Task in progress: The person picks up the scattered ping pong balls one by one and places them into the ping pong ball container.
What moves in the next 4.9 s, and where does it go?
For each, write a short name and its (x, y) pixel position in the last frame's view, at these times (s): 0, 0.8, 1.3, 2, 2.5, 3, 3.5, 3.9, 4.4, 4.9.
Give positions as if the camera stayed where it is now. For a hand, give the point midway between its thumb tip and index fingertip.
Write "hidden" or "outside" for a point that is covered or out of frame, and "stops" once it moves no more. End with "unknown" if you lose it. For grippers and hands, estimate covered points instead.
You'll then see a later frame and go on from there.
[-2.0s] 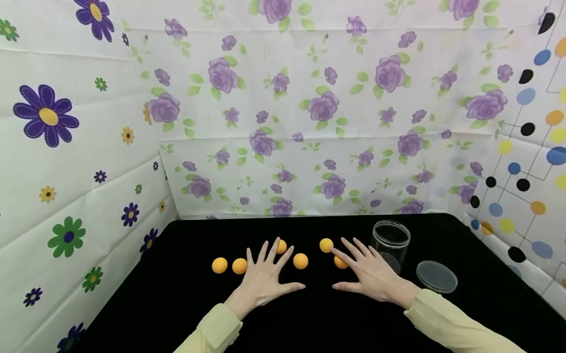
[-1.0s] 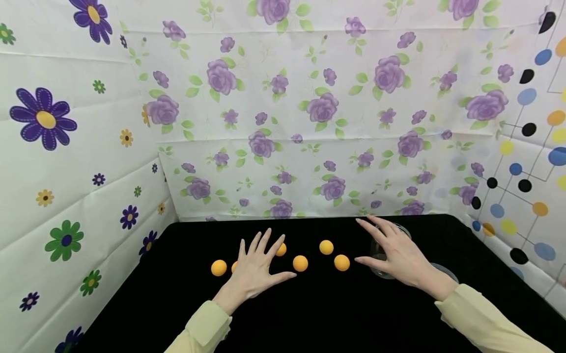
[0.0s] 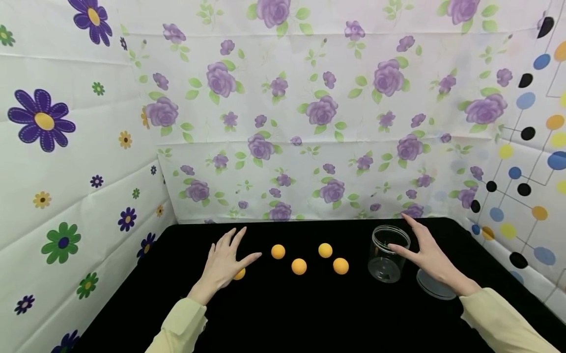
clear plastic jar: (388, 254) (388, 254) (388, 254) (387, 254) (387, 256) (386, 260) (383, 264) (380, 267) (370, 270) (360, 273)
left hand: (249, 238) (231, 233) (220, 234) (212, 238) (212, 242) (214, 248) (215, 253) (215, 256) (216, 259) (218, 262)
right hand: (393, 226) (400, 234) (395, 237) (391, 237) (392, 239) (390, 244) (387, 248) (383, 251) (372, 254) (361, 256)

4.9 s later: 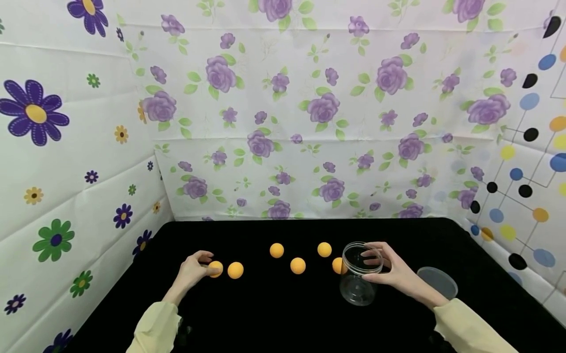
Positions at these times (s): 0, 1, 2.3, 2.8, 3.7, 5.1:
clear plastic jar: (361, 274) (348, 275) (329, 281) stops
orange ping pong ball: (215, 269) (216, 269) (216, 267) (218, 262) (227, 256) (249, 245)
left hand: (216, 260) (217, 265) (218, 261) (219, 258) (228, 251) (249, 239)
right hand: (361, 256) (349, 259) (329, 263) stops

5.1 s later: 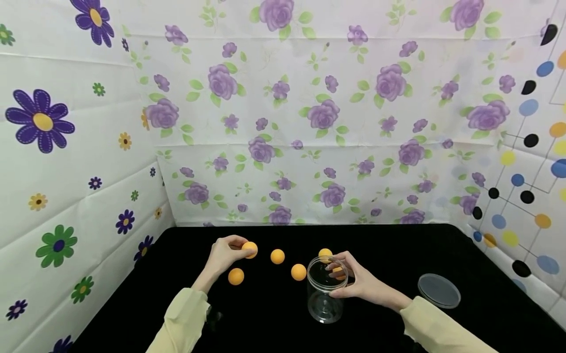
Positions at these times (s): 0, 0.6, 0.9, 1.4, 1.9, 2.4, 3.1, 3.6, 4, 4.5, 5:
orange ping pong ball: (249, 250) (256, 250) (261, 249) (270, 245) (279, 243) (289, 243) (306, 248) (314, 253) (320, 257) (321, 258) (324, 273)
left hand: (249, 245) (256, 245) (260, 244) (269, 239) (278, 237) (288, 237) (305, 242) (313, 246) (318, 251) stops

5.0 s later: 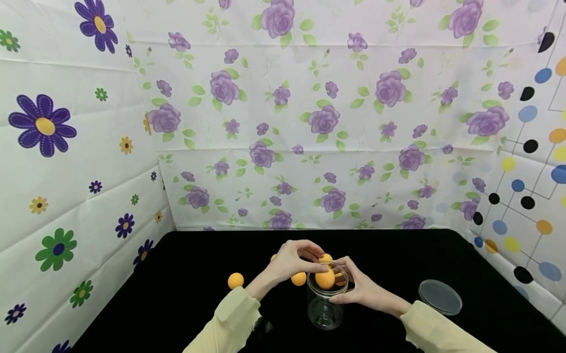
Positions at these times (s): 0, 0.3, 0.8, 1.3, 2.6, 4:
orange ping pong ball: (325, 277) (330, 307) stops
left hand: (320, 259) (320, 258) (315, 253) (299, 240) (254, 243) (239, 248)

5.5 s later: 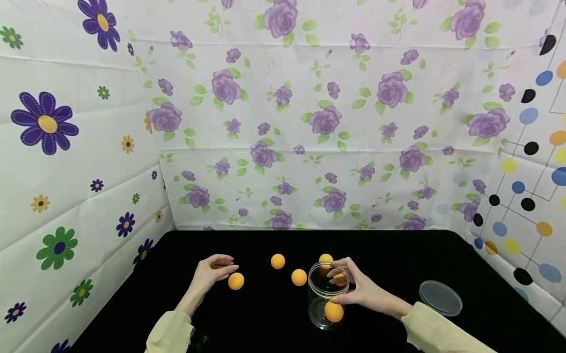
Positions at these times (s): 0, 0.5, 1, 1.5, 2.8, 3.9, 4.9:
orange ping pong ball: (236, 281) (236, 281) (236, 281) (236, 281) (240, 278) (250, 270) (259, 264)
left hand: (232, 260) (232, 264) (234, 268) (235, 269) (239, 271) (249, 262) (257, 257)

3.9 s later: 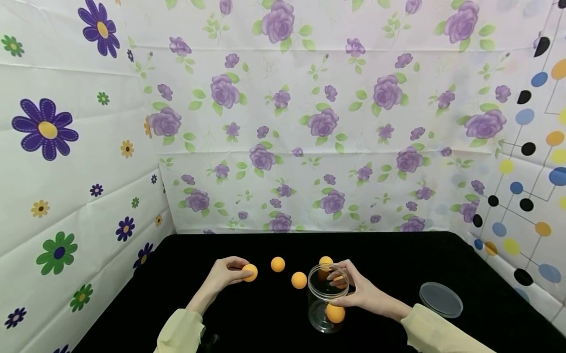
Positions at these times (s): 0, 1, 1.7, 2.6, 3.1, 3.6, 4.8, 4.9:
orange ping pong ball: (249, 273) (258, 266) (268, 262) (281, 259) (290, 257) (301, 258) (319, 263) (321, 266)
left hand: (248, 265) (256, 260) (267, 255) (279, 252) (287, 250) (299, 251) (316, 257) (318, 258)

